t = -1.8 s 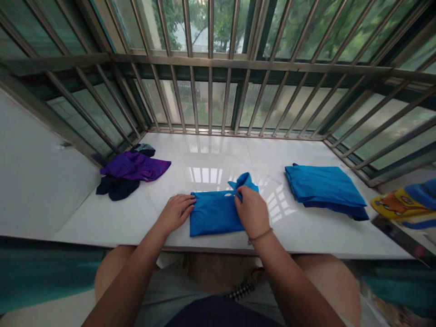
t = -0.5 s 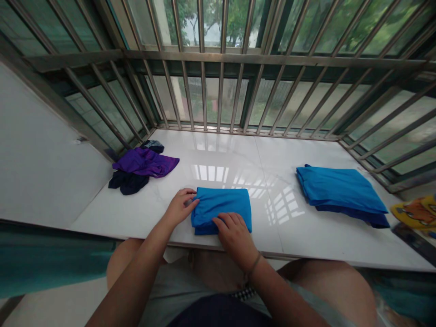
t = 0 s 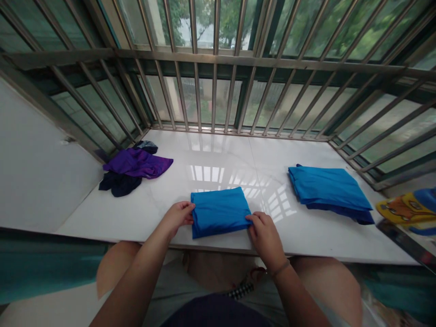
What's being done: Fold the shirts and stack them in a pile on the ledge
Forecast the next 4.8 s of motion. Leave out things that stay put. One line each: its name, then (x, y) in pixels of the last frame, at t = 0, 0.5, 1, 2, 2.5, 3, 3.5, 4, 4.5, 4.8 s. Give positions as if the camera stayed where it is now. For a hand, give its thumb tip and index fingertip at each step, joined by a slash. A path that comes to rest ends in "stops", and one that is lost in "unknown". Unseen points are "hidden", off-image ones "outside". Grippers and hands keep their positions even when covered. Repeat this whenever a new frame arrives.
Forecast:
bright blue shirt: (220, 213) (224, 211) (224, 210) (224, 212) (293, 181) (326, 183) stops
purple printed T-shirt: (138, 163) (138, 163) (138, 163) (138, 163) (138, 163) (138, 163) (138, 163) (138, 162) (247, 220) (252, 224)
left hand: (199, 204)/(195, 209) (198, 207)/(194, 204) (198, 198)/(194, 197) (207, 211)/(201, 194) (205, 211)/(203, 201) (204, 211)/(203, 202) (200, 207)/(199, 197) (159, 175)/(160, 176) (260, 297)/(266, 278) (232, 240)/(231, 219)
right hand: (254, 224)/(245, 218) (189, 236)/(199, 227) (193, 222)/(193, 223) (244, 205)/(246, 208) (307, 172)/(309, 171) unknown

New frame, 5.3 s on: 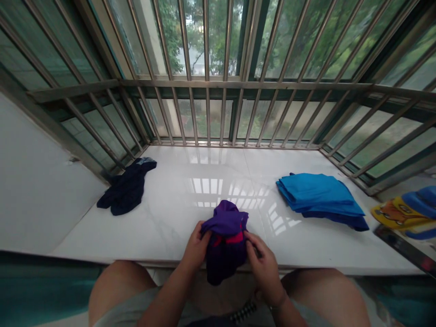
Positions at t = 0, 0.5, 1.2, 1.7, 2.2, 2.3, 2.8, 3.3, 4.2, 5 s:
purple printed T-shirt: (225, 240) (219, 237) (232, 259) (231, 269) (215, 271) (209, 271) (206, 278) (226, 283) (203, 282) (219, 221)
left hand: (212, 227)/(212, 225) (197, 218)/(203, 221) (204, 249)/(209, 244) (188, 244)/(191, 242) (195, 244)/(201, 240) (202, 260)/(205, 243) (203, 266)/(211, 254) (187, 274)/(198, 261) (137, 248)/(135, 253) (196, 238)/(197, 221)
right hand: (247, 242)/(241, 234) (233, 254)/(233, 234) (269, 244)/(261, 249) (269, 260)/(267, 272) (246, 250)/(244, 245) (232, 266)/(228, 245) (216, 281)/(219, 246) (246, 272)/(256, 280) (275, 257)/(273, 268) (257, 224)/(259, 219)

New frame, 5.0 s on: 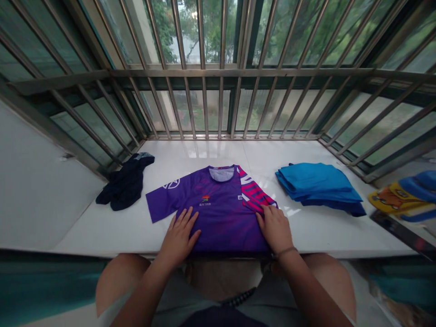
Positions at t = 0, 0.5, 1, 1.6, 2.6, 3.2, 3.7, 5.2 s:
purple printed T-shirt: (219, 212) (211, 219) (217, 219) (207, 219) (205, 220) (215, 220) stops
left hand: (197, 229)/(198, 213) (176, 247)/(180, 228) (202, 216)/(201, 204) (231, 197)/(236, 189) (146, 205)/(140, 211) (178, 237)/(179, 234) (206, 256)/(211, 244) (203, 185)/(200, 183)
right hand: (258, 214)/(260, 209) (261, 230)/(260, 235) unknown

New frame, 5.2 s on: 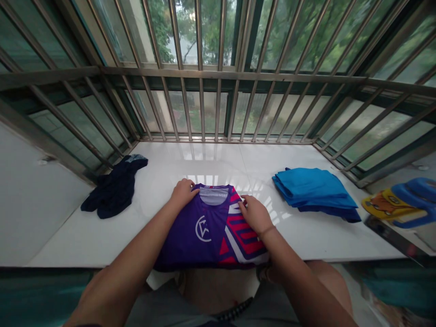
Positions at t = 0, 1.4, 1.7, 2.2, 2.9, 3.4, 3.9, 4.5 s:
purple printed T-shirt: (213, 228) (217, 224) (213, 225) (206, 225) (216, 224) (218, 220) (217, 223) (216, 226)
left hand: (198, 190)/(195, 188) (179, 206)/(184, 200) (178, 202)/(181, 201) (172, 198)/(176, 196) (192, 164)/(191, 166) (203, 157)/(201, 157) (185, 216)/(190, 213) (194, 181)/(191, 180)
right hand: (239, 203)/(238, 199) (239, 189)/(238, 186) (217, 177)/(214, 174) (207, 172)/(201, 165) (228, 164)/(233, 166) (231, 162)/(232, 163) (251, 211)/(247, 212) (244, 187)/(245, 185)

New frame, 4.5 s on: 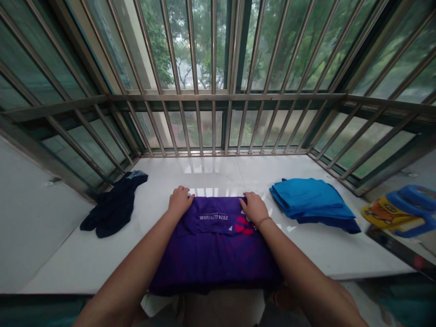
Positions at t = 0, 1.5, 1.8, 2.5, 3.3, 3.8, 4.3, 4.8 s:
purple printed T-shirt: (215, 242) (216, 248) (218, 250) (215, 262) (216, 243) (228, 241) (213, 245) (211, 244)
left hand: (192, 195)/(190, 194) (165, 278)/(170, 262) (158, 297)/(154, 298) (142, 277)/(151, 283) (166, 261)/(163, 245) (179, 259)/(183, 243) (183, 254)/(189, 247) (177, 242)/(183, 247)
right hand: (241, 199)/(242, 197) (269, 269)/(263, 259) (280, 286)/(282, 294) (289, 266)/(281, 271) (268, 244)/(276, 241) (279, 236)/(284, 242) (239, 222)/(238, 218) (181, 263)/(179, 259)

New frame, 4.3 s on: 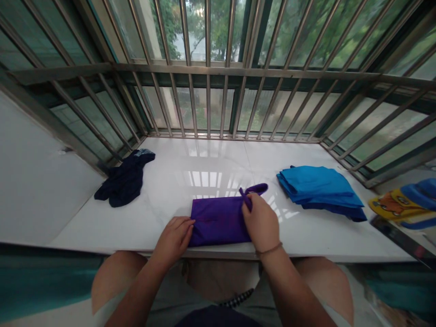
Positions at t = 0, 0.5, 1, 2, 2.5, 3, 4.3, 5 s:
purple printed T-shirt: (221, 220) (218, 219) (211, 221) (230, 247) (281, 200) (321, 178) stops
dark navy shirt: (125, 179) (125, 179) (125, 179) (125, 179) (125, 179) (125, 179) (125, 179) (167, 196)
left hand: (191, 227)/(196, 221) (185, 216)/(190, 221) (183, 224)/(183, 224) (211, 250)/(212, 252) (210, 244)/(211, 235) (203, 238)/(206, 226) (180, 216)/(179, 207) (203, 248)/(211, 239)
right hand: (246, 202)/(245, 198) (189, 234)/(186, 231) (232, 223)/(235, 213) (249, 264)/(246, 260) (288, 183)/(282, 183) (353, 163)/(350, 173) (268, 233)/(264, 228) (266, 233)/(265, 231)

